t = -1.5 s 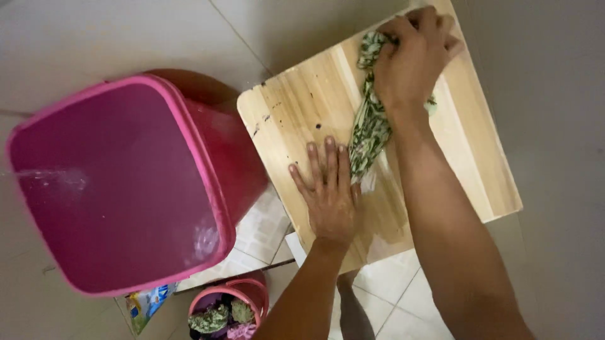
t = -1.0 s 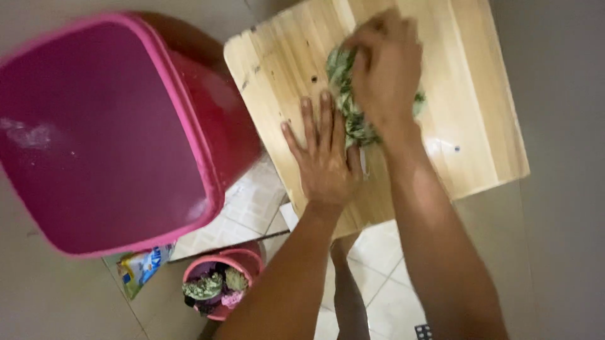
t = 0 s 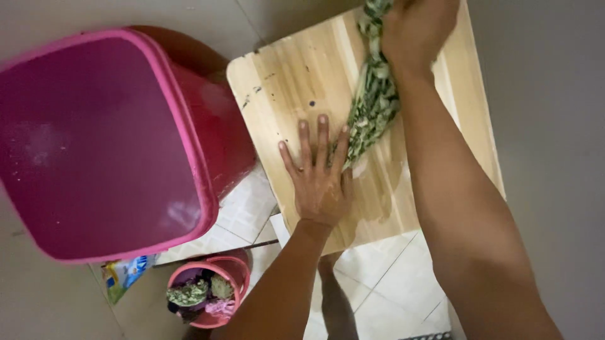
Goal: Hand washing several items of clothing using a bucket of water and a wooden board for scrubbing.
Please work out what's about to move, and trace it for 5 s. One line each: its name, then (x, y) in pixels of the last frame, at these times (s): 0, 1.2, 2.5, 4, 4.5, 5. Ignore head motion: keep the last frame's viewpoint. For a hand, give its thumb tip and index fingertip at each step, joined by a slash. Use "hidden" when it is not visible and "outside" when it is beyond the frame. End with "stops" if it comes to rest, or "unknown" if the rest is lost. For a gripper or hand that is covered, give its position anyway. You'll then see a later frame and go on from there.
green and white patterned cloth: (372, 99) (115, 222) outside outside (229, 308) hidden
left hand: (348, 170)/(342, 127) (96, 214)/(49, 205) outside unknown
right hand: outside (168, 224)/(171, 195) (128, 177)/(116, 153) (334, 309)/(232, 223) outside/(183, 287) unknown

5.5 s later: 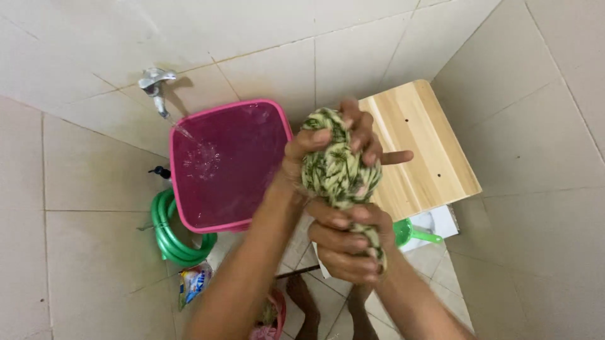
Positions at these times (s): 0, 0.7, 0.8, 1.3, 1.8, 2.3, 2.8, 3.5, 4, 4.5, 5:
green and white patterned cloth: (338, 172) (323, 198) (321, 201) (309, 192) (227, 253) outside outside stops
black garment: hidden (210, 318) (210, 318) (210, 318) (210, 318) (210, 318) (210, 318) (205, 322) (203, 324) outside outside
left hand: (322, 135)/(343, 131) (309, 182)/(309, 186) (306, 187)/(307, 195) (311, 212)/(299, 172) (217, 286)/(196, 258) outside outside (198, 338)/(188, 334) (208, 328)/(201, 329) (238, 323)/(205, 326) (215, 336)/outside
right hand: (374, 203)/(362, 218) (319, 221)/(333, 213) (319, 223)/(332, 216) (328, 210)/(314, 174) (241, 267)/(213, 246) outside outside/(191, 334) (230, 323)/(202, 316) (231, 315)/(200, 315) (227, 312)/(195, 326) (210, 317)/(182, 325)

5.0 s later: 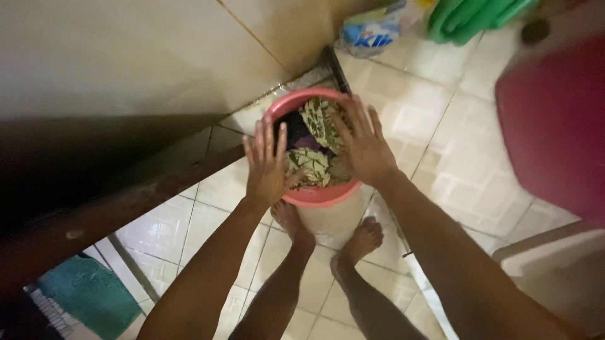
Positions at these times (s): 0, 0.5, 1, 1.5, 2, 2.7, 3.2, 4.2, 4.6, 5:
green and white patterned cloth: (308, 167) (308, 167) (308, 167) (348, 198) (449, 323) outside outside outside outside outside
small round pink bucket: (313, 148) (313, 148) (319, 165) (364, 182) (474, 301) outside outside outside outside outside
black garment: (292, 127) (292, 127) (292, 127) (340, 151) (474, 253) outside outside outside outside outside
left hand: (308, 169)/(284, 124) (277, 144)/(258, 111) (269, 141)/(270, 144) (304, 140)/(307, 142) (407, 185)/(397, 177) outside outside outside outside outside
right hand: (338, 156)/(332, 110) (368, 148)/(389, 116) (373, 143)/(378, 149) (427, 167)/(422, 180) (554, 311)/(528, 299) outside outside outside outside outside

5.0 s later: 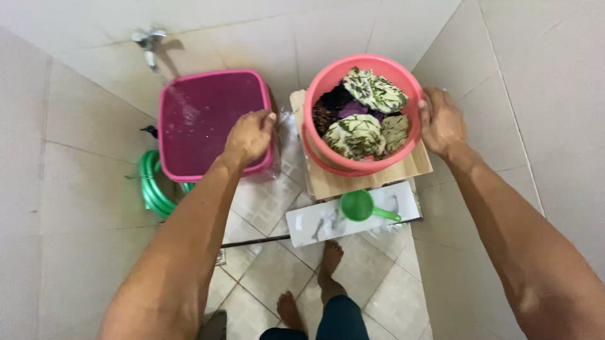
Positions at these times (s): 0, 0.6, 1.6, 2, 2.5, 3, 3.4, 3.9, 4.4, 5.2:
left hand: (272, 115)/(271, 113) (213, 180)/(210, 154) (220, 195)/(206, 167) (218, 195)/(205, 166) (212, 196)/(198, 167) (221, 192)/(210, 163) (224, 193)/(214, 165) (225, 184)/(214, 156) (222, 181)/(212, 155) (229, 186)/(220, 160)
right hand: (421, 100)/(426, 86) (411, 169)/(422, 143) (442, 165)/(456, 136) (457, 176)/(474, 147) (475, 173)/(492, 146) (463, 174)/(478, 146) (462, 181)/(476, 155) (470, 173)/(480, 150) (465, 173)/(475, 150) (459, 177)/(465, 158)

